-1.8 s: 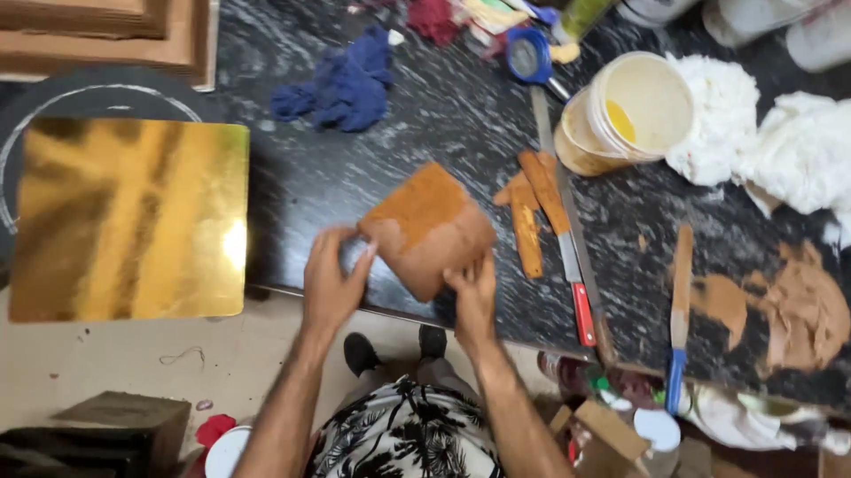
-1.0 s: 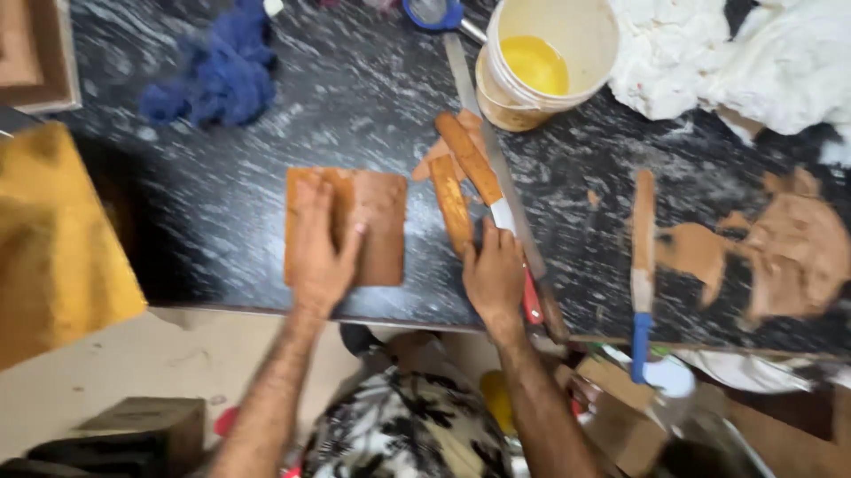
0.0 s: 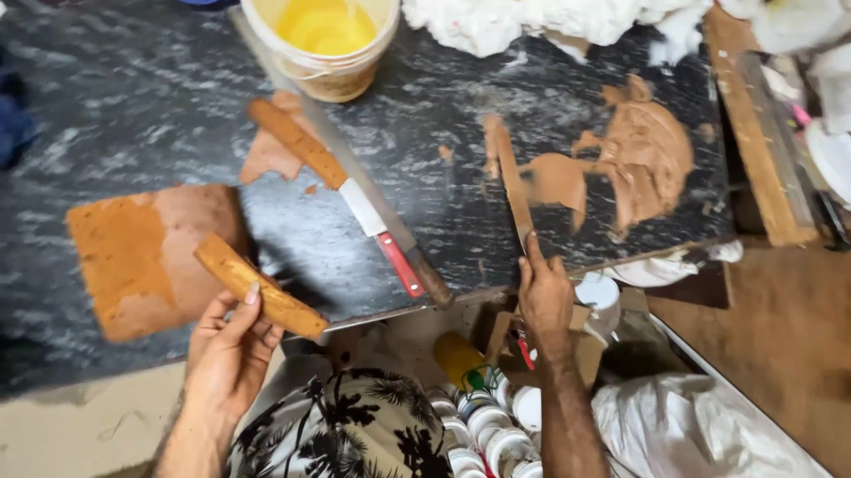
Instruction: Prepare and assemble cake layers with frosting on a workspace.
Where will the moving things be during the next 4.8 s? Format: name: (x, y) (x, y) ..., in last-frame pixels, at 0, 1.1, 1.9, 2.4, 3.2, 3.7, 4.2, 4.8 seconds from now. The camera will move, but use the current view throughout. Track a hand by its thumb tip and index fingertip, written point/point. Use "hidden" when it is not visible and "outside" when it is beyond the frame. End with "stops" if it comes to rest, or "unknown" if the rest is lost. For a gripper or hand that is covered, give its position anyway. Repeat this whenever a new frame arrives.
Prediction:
flat cake strip: (261, 287) outside (10, 425) outside (62, 302) (88, 268) (77, 244) (77, 244)
blue-handled palette knife: (521, 219) (262, 244) (275, 230) (269, 265) (492, 204) (464, 221) stops
left hand: (250, 296)/(247, 287) (108, 395)/(124, 363) (124, 390)/(133, 363) (83, 384)/(87, 359) (198, 266)/(196, 253) (211, 266)/(213, 243) (240, 258)/(220, 212) (249, 256)/(222, 207)
right hand: (523, 262)/(532, 233) (302, 284)/(303, 251) (309, 261)/(300, 230) (323, 303)/(309, 272) (490, 232)/(512, 202) (408, 232)/(417, 201) (361, 250)/(351, 226) (282, 272)/(266, 237)

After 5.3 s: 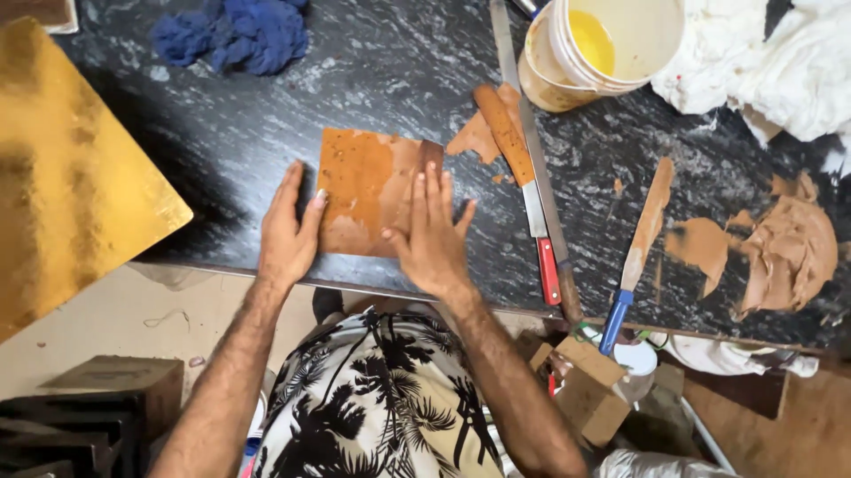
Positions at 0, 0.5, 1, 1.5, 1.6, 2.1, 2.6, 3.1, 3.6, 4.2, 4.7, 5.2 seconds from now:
square sponge cake: (379, 194) (386, 205) (377, 209) (381, 186) (398, 188) (390, 203) (390, 203) (342, 218) (363, 212) stops
flat cake strip: (428, 179) (418, 219) (412, 226) hidden hidden hidden hidden hidden hidden hidden hidden hidden
long wooden-handled knife: (539, 162) (539, 162) (539, 162) (539, 162) (539, 162) (539, 162) (539, 162) (539, 162) (536, 179) (480, 239) (428, 218) (432, 216)
left hand: (321, 198)/(298, 165) (334, 194)/(327, 166) (350, 180)/(353, 178) (289, 249)/(326, 188) (306, 247)/(310, 177) (364, 191)/(326, 148) (317, 187)/(299, 157) (312, 171)/(241, 143) (396, 150)/(374, 122) (413, 205)/(401, 165) (418, 194)/(413, 155) (423, 192)/(419, 152)
right hand: (386, 226)/(427, 175) (450, 198)/(455, 169) (434, 205)/(425, 197) (471, 225)/(465, 192) (480, 213)/(478, 177) (402, 202)/(425, 154) (466, 195)/(477, 167) (451, 252)/(460, 227) (536, 280)/(567, 256) (477, 298)/(488, 278) (423, 297)/(439, 271) (425, 300)/(442, 274)

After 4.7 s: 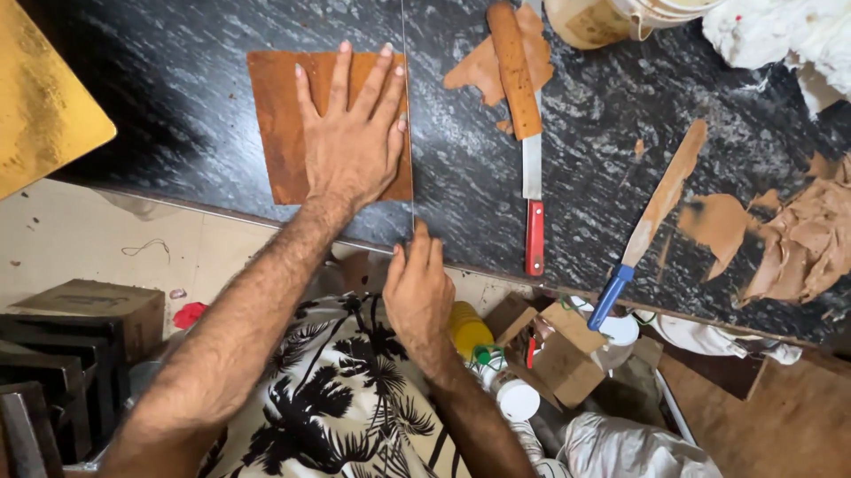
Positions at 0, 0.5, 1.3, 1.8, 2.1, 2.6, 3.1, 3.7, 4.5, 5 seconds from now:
square sponge cake: (332, 127) (332, 127) (332, 127) (332, 127) (332, 127) (332, 127) (332, 127) (342, 117) (119, 318) (8, 395)
long wooden-handled knife: (410, 153) (416, 151) (465, 145) (451, 155) (451, 155) (451, 155) (449, 183) (438, 187) stops
gold square cake board: (37, 106) (37, 106) (37, 106) (37, 106) (37, 106) (86, 84) (95, 154) (32, 161) (244, 189) (207, 240)
left hand: (401, 123)/(398, 69) (407, 121)/(406, 66) (408, 120)/(385, 61) (377, 179)/(297, 98) (157, 240)/(5, 203) outside outside outside (92, 277)/(150, 245) (102, 309)/(147, 270)
right hand: (397, 250)/(419, 221) (400, 253)/(423, 225) (446, 209)/(470, 177) (399, 194)/(393, 181) (222, 207)/(179, 188) outside (443, 200)/(456, 188) (378, 126)/(401, 107) (253, 253)/(258, 173) (171, 322)/(143, 227)

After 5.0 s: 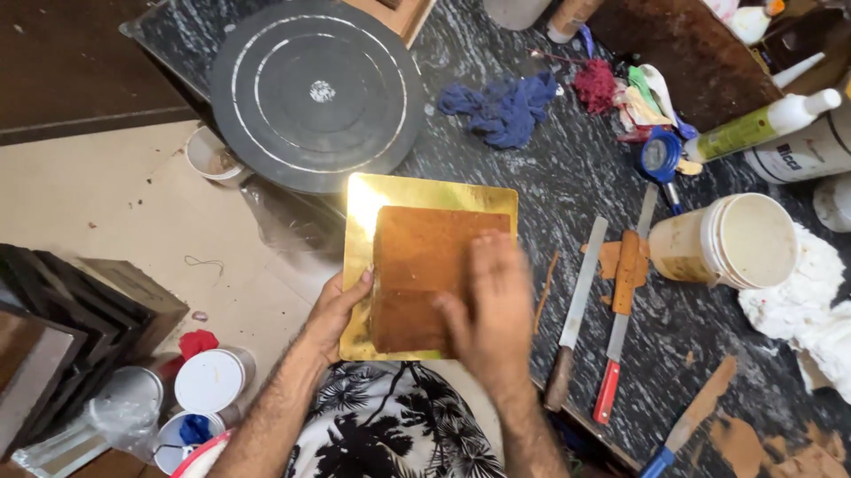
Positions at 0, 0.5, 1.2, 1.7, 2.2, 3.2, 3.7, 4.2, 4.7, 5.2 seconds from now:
square sponge cake: (439, 279) (322, 198) (305, 108) (324, 144) (391, 155) stops
rounded cake strip: (626, 272) (626, 272) (626, 272) (626, 272) (626, 272) (513, 243) (519, 245) (519, 245) (519, 245) (464, 305)
thin cake trimming: (545, 292) (545, 292) (545, 292) (545, 292) (545, 292) (527, 300) (546, 300) (546, 300) (546, 300) (488, 337)
long red-handled knife: (622, 312) (622, 312) (622, 312) (608, 293) (608, 333) (555, 269) (601, 300) (584, 282) (564, 261) (535, 308)
long wooden-handled knife: (576, 313) (576, 313) (542, 252) (455, 179) (455, 179) (552, 165) (616, 151) stops
gold square cake board: (429, 267) (323, 201) (311, 112) (325, 151) (385, 164) stops
dark tray of cake scraps: hidden hidden hidden hidden hidden hidden hidden hidden (244, 215) (402, 349)
left hand: (369, 273)/(386, 266) (245, 235)/(269, 230) (224, 139)/(204, 115) (244, 204)/(266, 185) (424, 230)/(403, 212) (609, 207)/(605, 223) (358, 277)/(368, 285) (328, 190)/(312, 201) (273, 254)/(267, 244) (375, 378)/(370, 370)
right hand: (440, 297)/(488, 239) (534, 275)/(558, 255) (510, 300)/(523, 297) (591, 350)/(605, 351) (596, 410)/(607, 387) (588, 324)/(576, 292) (601, 355)/(615, 338) (569, 373)/(582, 365) (560, 316)/(572, 306) (583, 345)/(577, 331)

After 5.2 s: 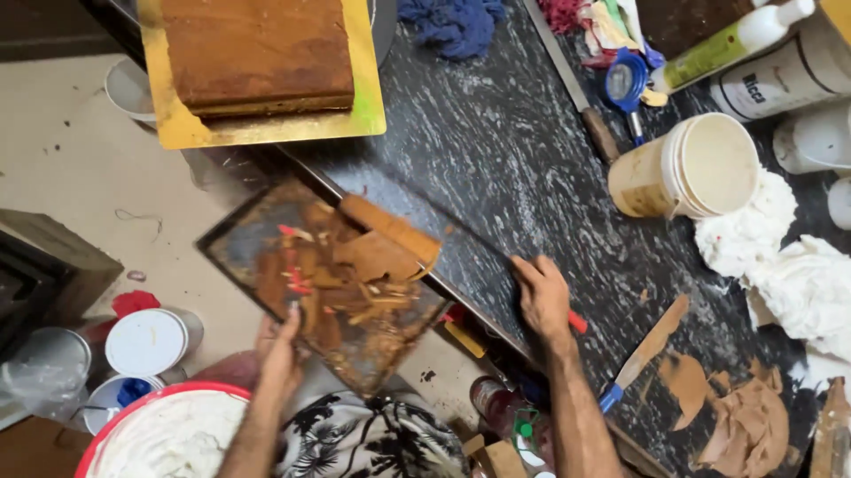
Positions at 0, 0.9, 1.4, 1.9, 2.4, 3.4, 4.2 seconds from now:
square sponge cake: (259, 42) (259, 42) (259, 42) (259, 42) outside (429, 108) (429, 108)
long red-handled knife: (472, 236) (443, 318) (517, 221) (541, 140) stops
gold square cake board: (263, 60) (263, 60) (263, 60) (263, 60) outside (416, 123) (416, 123)
round dark cake turntable: (286, 20) (286, 20) (286, 20) (286, 20) outside (424, 114) (424, 114)
blue cloth: (452, 23) (452, 23) (452, 23) outside (409, 175) (401, 309) (485, 269)
dark tray of cake scraps: (326, 281) (271, 204) (101, 50) hidden hidden hidden hidden
left hand: (291, 310)/(288, 303) (234, 232)/(237, 228) (184, 143)/(198, 134) (81, 89)/(154, 38) outside (386, 260)/(392, 252) (503, 279)/(492, 264)
right hand: (519, 275)/(514, 259) (493, 374)/(472, 349) (529, 286)/(533, 253) outside (390, 168)/(405, 171) (454, 299)/(437, 290) (492, 311)/(506, 291)

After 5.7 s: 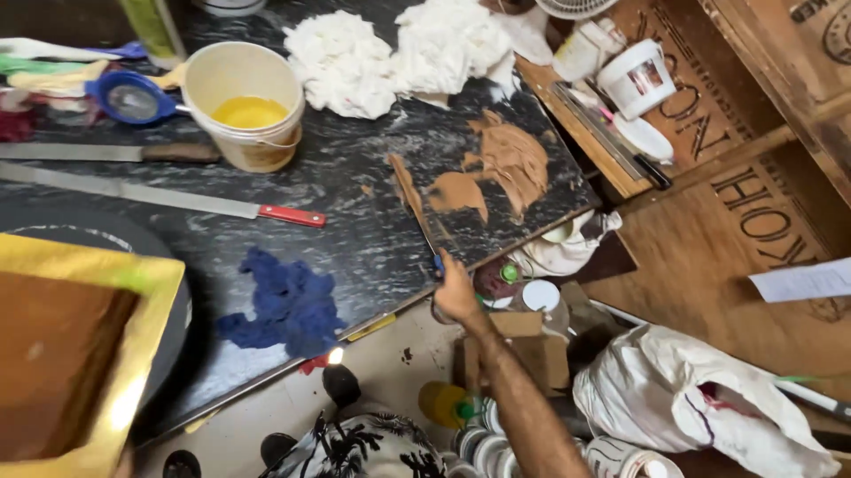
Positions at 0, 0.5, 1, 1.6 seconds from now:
blue-handled palette knife: (423, 223) (562, 150) (489, 171) (469, 206)
long red-handled knife: (160, 197) (160, 197) (160, 197) (132, 185)
right hand: (445, 280)/(445, 251) (584, 224)/(570, 195) (515, 247)/(511, 224) (493, 272)/(482, 248)

